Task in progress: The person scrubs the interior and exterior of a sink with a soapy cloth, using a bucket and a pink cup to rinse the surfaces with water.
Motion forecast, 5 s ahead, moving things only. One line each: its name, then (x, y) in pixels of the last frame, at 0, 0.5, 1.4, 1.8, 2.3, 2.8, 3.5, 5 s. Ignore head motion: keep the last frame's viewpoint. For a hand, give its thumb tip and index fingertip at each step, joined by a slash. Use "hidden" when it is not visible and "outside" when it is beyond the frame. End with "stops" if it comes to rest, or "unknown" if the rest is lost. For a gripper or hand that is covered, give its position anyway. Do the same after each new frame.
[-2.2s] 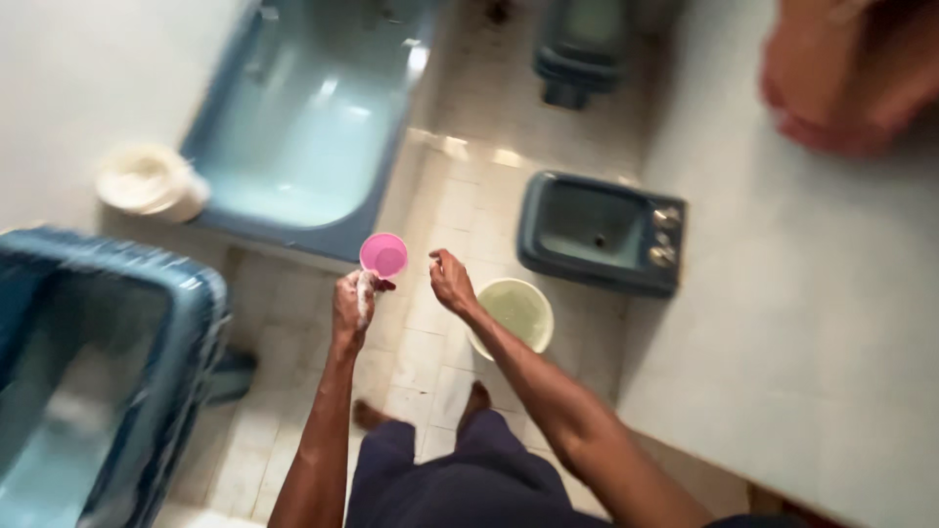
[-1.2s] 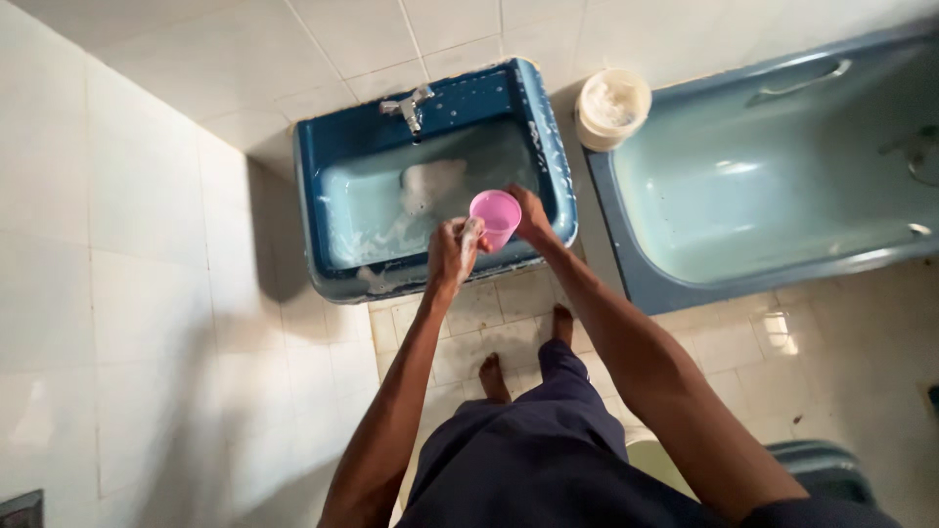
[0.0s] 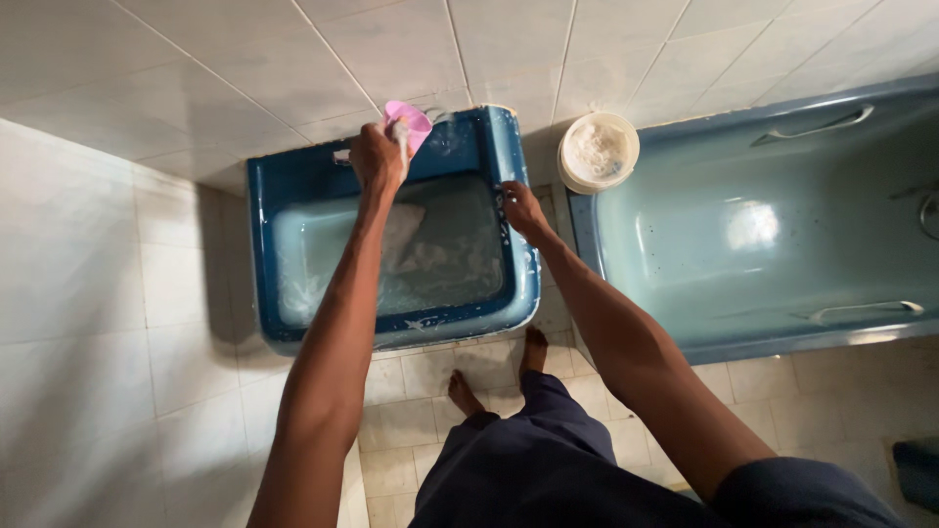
pink plastic cup: (408, 126) (461, 175) (491, 285) (468, 281) (447, 359) (390, 371) (615, 527) outside
left hand: (404, 117)/(402, 147) (460, 169)/(457, 188) (488, 284)/(479, 290) (470, 284)/(464, 286) (452, 362)/(452, 359) (405, 374)/(403, 373) outside/(596, 515) outside
right hand: (511, 202)/(505, 184) (504, 224)/(506, 190) (500, 266)/(531, 237) (511, 323)/(502, 297) (492, 349)/(491, 333) (509, 378)/(510, 359) outside/(597, 521) outside

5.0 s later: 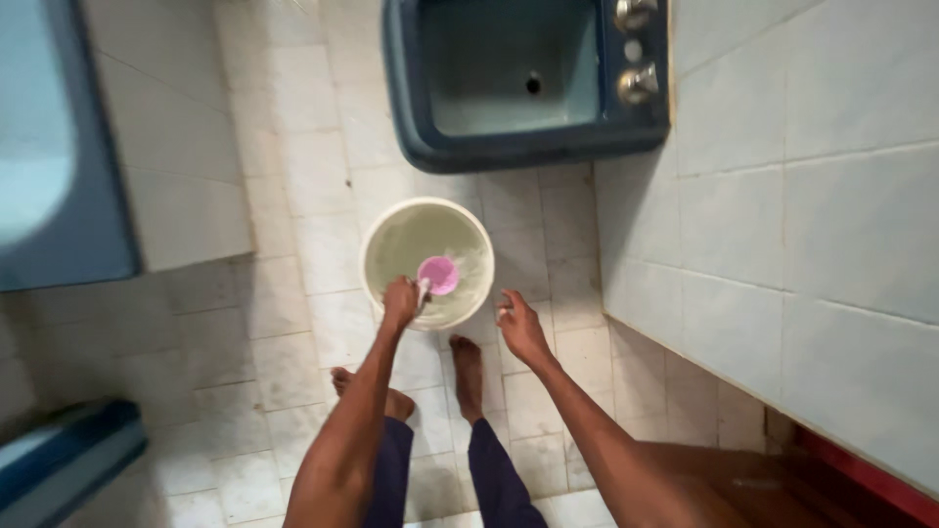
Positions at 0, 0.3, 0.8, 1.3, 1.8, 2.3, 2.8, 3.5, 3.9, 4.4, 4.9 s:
pink plastic cup: (437, 276) (368, 291) outside outside outside outside outside outside outside outside outside
left hand: (426, 282)/(421, 295) (352, 309)/(369, 323) outside outside outside outside outside outside outside outside outside
right hand: (501, 311)/(501, 292) (457, 322)/(448, 297) (94, 428)/(63, 398) outside outside outside outside outside outside outside outside

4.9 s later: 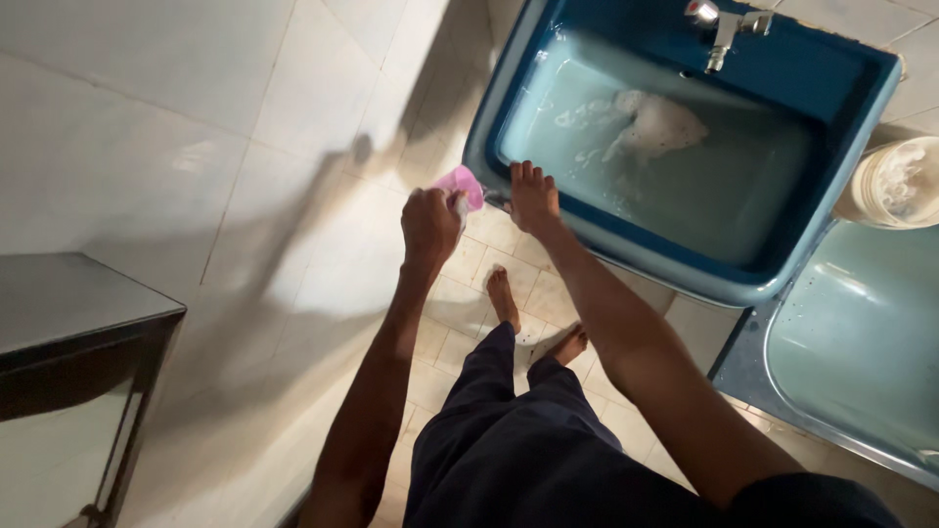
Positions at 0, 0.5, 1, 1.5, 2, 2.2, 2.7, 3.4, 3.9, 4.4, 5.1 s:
pink plastic cup: (459, 189) (440, 143) (442, 58) (550, 199) (724, 311) (768, 371) outside outside (612, 502) (597, 477) outside
left hand: (462, 193)/(445, 203) (452, 145)/(437, 153) (478, 68)/(462, 74) (564, 202)/(548, 211) (721, 319)/(692, 310) (763, 379)/(734, 359) outside/(720, 514) outside (605, 509)/(600, 501) (592, 479)/(591, 471) outside
right hand: (507, 206)/(516, 167) (504, 206)/(515, 166) (523, 208)/(534, 180) (617, 250)/(631, 221) (721, 325)/(739, 309) (746, 372)/(760, 359) outside/(716, 524) outside outside outside outside

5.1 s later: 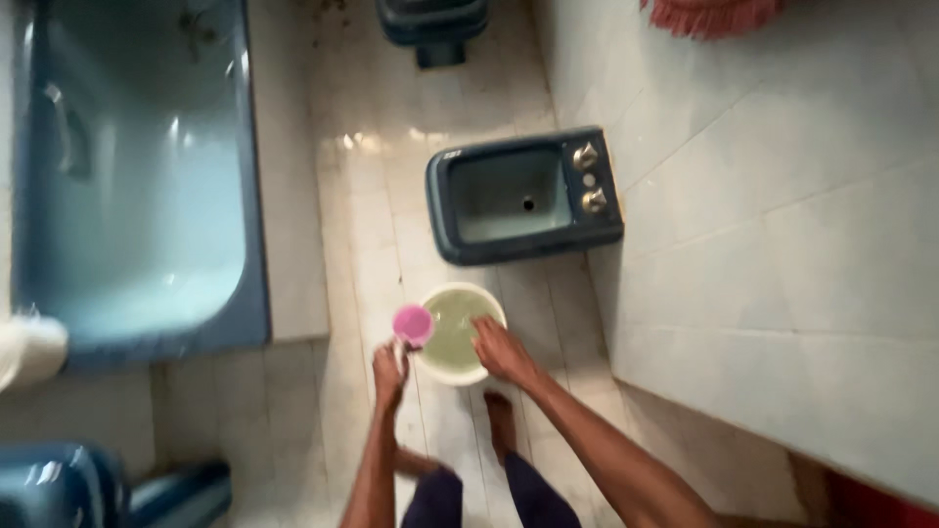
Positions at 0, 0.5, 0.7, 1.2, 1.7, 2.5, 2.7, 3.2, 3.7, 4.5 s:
pink plastic cup: (412, 326) (197, 447) outside outside outside outside outside outside outside outside
left hand: (405, 339)/(413, 344) (185, 475)/(221, 473) outside outside outside outside outside outside outside outside
right hand: (475, 340)/(473, 320) (317, 423)/(301, 397) (228, 465)/(199, 448) outside outside outside outside outside outside outside

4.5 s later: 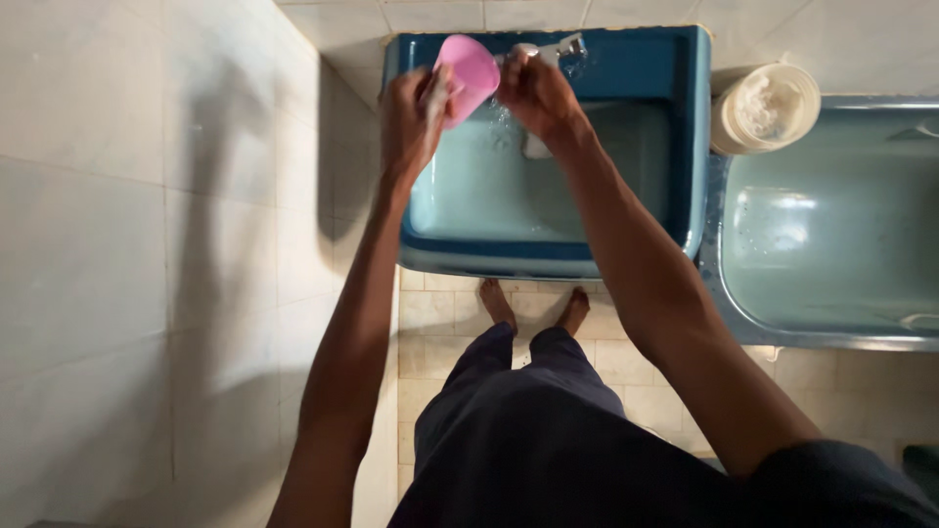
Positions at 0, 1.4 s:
pink plastic cup: (465, 78) (468, 224)
left hand: (446, 71)/(452, 100) (499, 233)/(491, 233)
right hand: (517, 62)/(520, 75) (565, 251)/(565, 257)

